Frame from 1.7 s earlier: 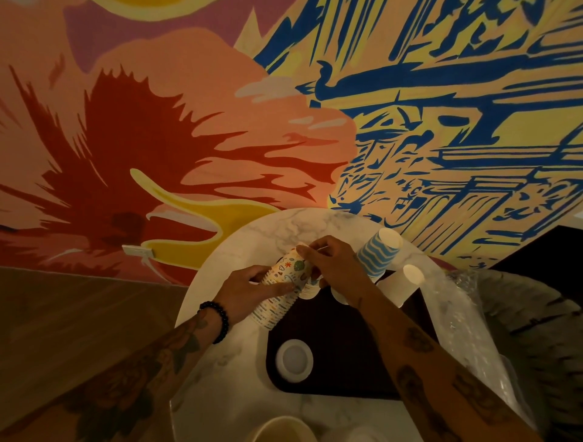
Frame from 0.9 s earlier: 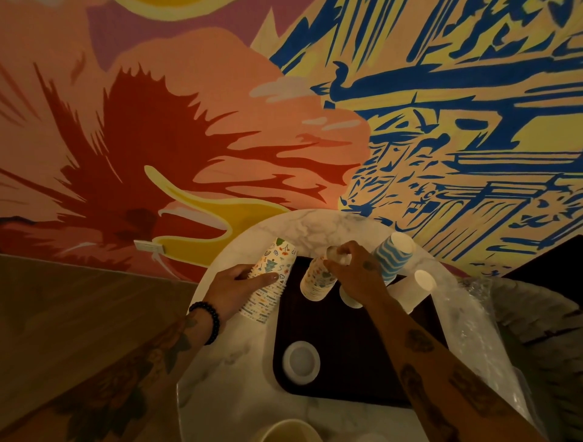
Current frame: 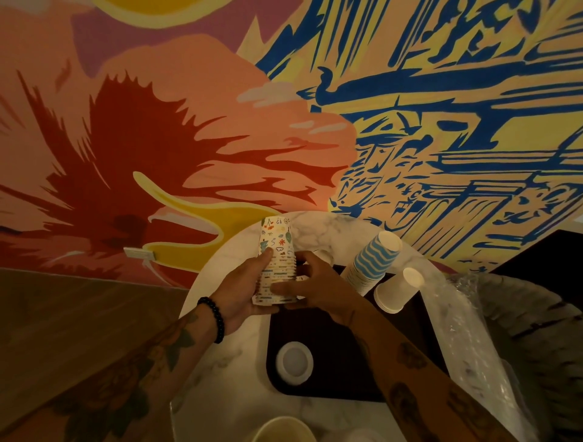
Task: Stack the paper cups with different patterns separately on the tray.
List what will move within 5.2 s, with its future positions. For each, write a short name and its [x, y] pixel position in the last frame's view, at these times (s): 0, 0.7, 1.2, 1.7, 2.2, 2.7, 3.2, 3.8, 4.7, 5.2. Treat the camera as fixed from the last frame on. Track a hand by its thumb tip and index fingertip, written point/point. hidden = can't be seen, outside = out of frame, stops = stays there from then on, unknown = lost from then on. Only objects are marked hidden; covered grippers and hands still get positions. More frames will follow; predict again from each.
stack of colorful patterned paper cups: [275, 262] [267, 269] [255, 274] [256, 276] [271, 288] [262, 281] [262, 277] [275, 285] [258, 273] [278, 287]
colorful patterned paper cup: hidden [281, 258] [319, 242] [316, 267] [316, 270] [315, 272] hidden hidden hidden hidden
colorful patterned paper cup: hidden hidden hidden hidden [285, 272] [325, 236] [315, 269] hidden hidden hidden
colorful patterned paper cup: hidden hidden hidden hidden hidden hidden hidden [291, 266] [315, 269] [315, 271]
left hand: [271, 250]/[282, 262] [283, 286]/[269, 254] [268, 286]/[249, 266] [265, 284]/[243, 267] [289, 302]/[267, 275] [272, 291]/[251, 274] [272, 286]/[249, 269] [290, 293]/[273, 264] [273, 278]/[249, 263] [295, 292]/[279, 268]
right hand: [271, 287]/[283, 259] [286, 234]/[297, 231] [322, 225]/[337, 219] [310, 262]/[330, 245] [295, 254]/[303, 253] [329, 224]/[347, 216] [315, 258]/[329, 253] [300, 248]/[308, 249] [317, 254]/[326, 249] [294, 247]/[303, 248]

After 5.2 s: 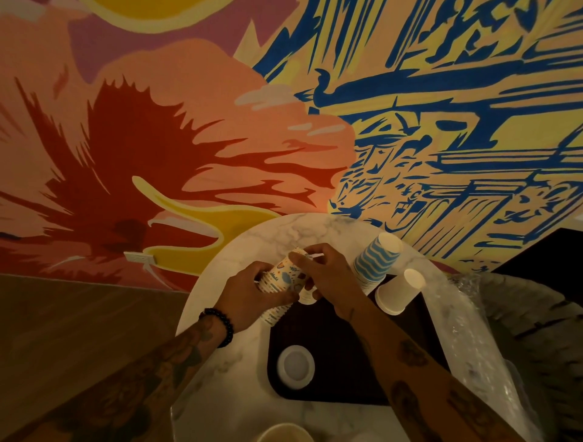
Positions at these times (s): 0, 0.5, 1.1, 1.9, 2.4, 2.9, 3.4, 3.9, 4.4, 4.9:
stack of colorful patterned paper cups: [278, 291] [273, 284] [264, 276] [278, 290] [259, 271] [277, 274] [282, 285] [256, 268] [267, 265] [284, 267]
colorful patterned paper cup: [291, 271] [312, 245] [315, 270] hidden hidden hidden hidden hidden hidden hidden
colorful patterned paper cup: hidden hidden hidden [299, 269] [320, 261] [315, 270] hidden hidden hidden hidden
colorful patterned paper cup: hidden hidden hidden hidden hidden hidden [298, 269] [324, 260] [322, 274] [322, 274]
left hand: [295, 295]/[278, 272] [282, 293]/[268, 274] [277, 285]/[259, 271] [286, 300]/[274, 272] [262, 270]/[256, 267] [282, 275]/[273, 263] [294, 288]/[283, 266] [261, 267]/[255, 266] [278, 267]/[263, 259] [289, 282]/[273, 252]
right hand: [293, 250]/[303, 250] [319, 226]/[330, 225] [315, 263]/[328, 254] [308, 244]/[313, 246] [319, 242]/[333, 237] [303, 235]/[312, 240] [300, 241]/[311, 239] [320, 243]/[337, 234] [298, 240]/[306, 247] [279, 259]/[283, 253]

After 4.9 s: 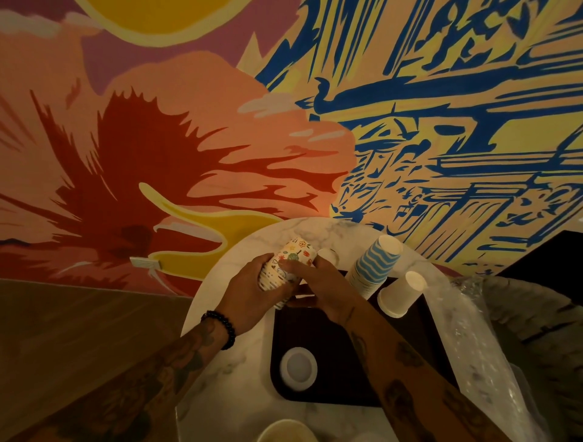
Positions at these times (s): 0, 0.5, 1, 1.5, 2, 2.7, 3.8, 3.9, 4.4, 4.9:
stack of colorful patterned paper cups: [286, 269] [280, 276] [271, 268] [282, 267] [281, 274] [265, 263] [270, 269] [272, 268] [284, 266] [283, 272]
colorful patterned paper cup: hidden [299, 254] [325, 257] [319, 269] hidden hidden hidden hidden hidden hidden
colorful patterned paper cup: hidden hidden hidden hidden [294, 260] [320, 266] [321, 270] hidden hidden hidden
colorful patterned paper cup: hidden hidden hidden hidden hidden hidden [331, 237] [331, 243] [322, 264] [322, 265]
left hand: [291, 283]/[275, 254] [290, 292]/[275, 263] [281, 283]/[263, 260] [292, 282]/[274, 258] [295, 285]/[280, 257] [277, 275]/[260, 259] [284, 283]/[266, 260] [285, 281]/[265, 259] [298, 282]/[279, 256] [303, 281]/[285, 254]
right hand: [281, 261]/[285, 255] [303, 239]/[310, 237] [318, 255]/[336, 235] [314, 239]/[324, 234] [302, 243]/[309, 239] [320, 262]/[331, 252] [334, 222]/[349, 218] [329, 233]/[345, 225] [321, 246]/[331, 243] [302, 242]/[307, 245]

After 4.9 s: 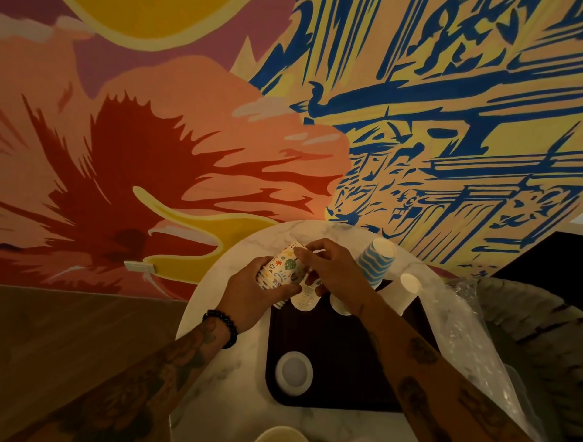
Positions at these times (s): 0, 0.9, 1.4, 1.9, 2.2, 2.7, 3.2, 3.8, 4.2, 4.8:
stack of colorful patterned paper cups: [278, 276] [267, 268] [259, 260] [283, 279] [281, 283] [264, 265] [277, 274] [274, 268] [270, 261] [282, 276]
colorful patterned paper cup: [289, 264] [323, 237] [316, 267] hidden hidden hidden hidden hidden hidden hidden
colorful patterned paper cup: hidden hidden hidden [293, 269] [299, 265] [322, 261] [315, 273] [315, 273] hidden hidden
colorful patterned paper cup: hidden hidden hidden hidden hidden hidden [288, 262] [328, 235] [317, 263] hidden
left hand: [297, 285]/[280, 258] [280, 274]/[267, 265] [267, 259]/[262, 262] [306, 291]/[290, 260] [301, 294]/[286, 266] [274, 275]/[265, 269] [298, 284]/[280, 261] [293, 281]/[274, 264] [285, 273]/[269, 261] [304, 291]/[286, 258]
right hand: [297, 246]/[302, 249] [328, 219]/[341, 218] [316, 262]/[327, 255] [297, 246]/[303, 249] [307, 238]/[313, 242] [318, 251]/[333, 242] [300, 239]/[306, 247] [334, 221]/[348, 221] [318, 258]/[329, 250] [298, 245]/[310, 242]

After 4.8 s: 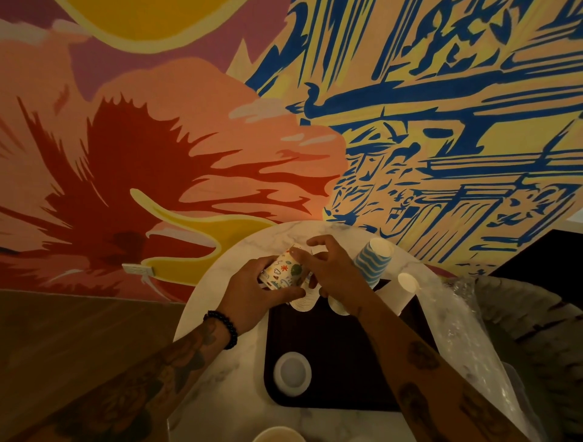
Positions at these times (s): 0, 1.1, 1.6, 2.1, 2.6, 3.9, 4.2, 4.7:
stack of colorful patterned paper cups: [279, 276] [272, 264] [283, 269] [286, 263] hidden hidden hidden hidden
colorful patterned paper cup: [290, 268] [317, 263] [317, 263] [318, 263] [318, 264] hidden hidden hidden
colorful patterned paper cup: hidden hidden [293, 260] [300, 254] [335, 223] [317, 268] hidden hidden
colorful patterned paper cup: hidden hidden hidden hidden [281, 249] [328, 227] [321, 257] [321, 262]
left hand: [301, 291]/[283, 258] [289, 277]/[271, 254] [300, 279]/[279, 250] [267, 255]/[275, 259] [257, 258]/[264, 259] [274, 241]/[276, 242] [273, 242]/[275, 241] [282, 251]/[287, 246]
right hand: [294, 245]/[307, 242] [316, 244]/[326, 238] [296, 245]/[305, 242] [304, 246]/[310, 237] [338, 215]/[355, 204] [322, 227]/[339, 209] [318, 258]/[331, 242] [325, 264]/[334, 245]

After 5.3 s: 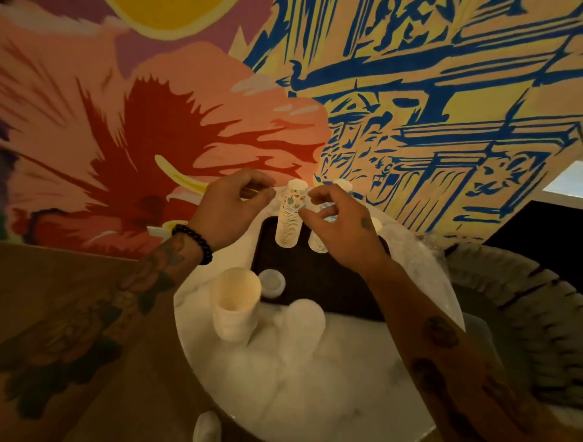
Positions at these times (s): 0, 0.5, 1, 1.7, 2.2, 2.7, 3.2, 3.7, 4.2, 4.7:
stack of plain white paper cups: [236, 305] [236, 305] [236, 305] [234, 302] [305, 307] [475, 429] [511, 404] [452, 303] [394, 269] [369, 262]
plain white paper cup: hidden hidden hidden hidden hidden hidden hidden [475, 267] [421, 201] [388, 207]
left hand: [270, 188]/[272, 182] [270, 320]/[275, 308] [223, 348]/[211, 319] [236, 336]/[221, 287] [318, 370]/[298, 292] outside/[455, 328] outside/[484, 404] [479, 296]/[459, 300] [409, 253]/[395, 264] [392, 252]/[366, 264]
right hand: [304, 207]/[310, 192] [296, 324]/[301, 299] [236, 362]/[256, 325] [212, 337]/[240, 319] [268, 391]/[305, 341] outside outside [488, 246]/[485, 243] [434, 183]/[437, 179] [385, 204]/[392, 190]

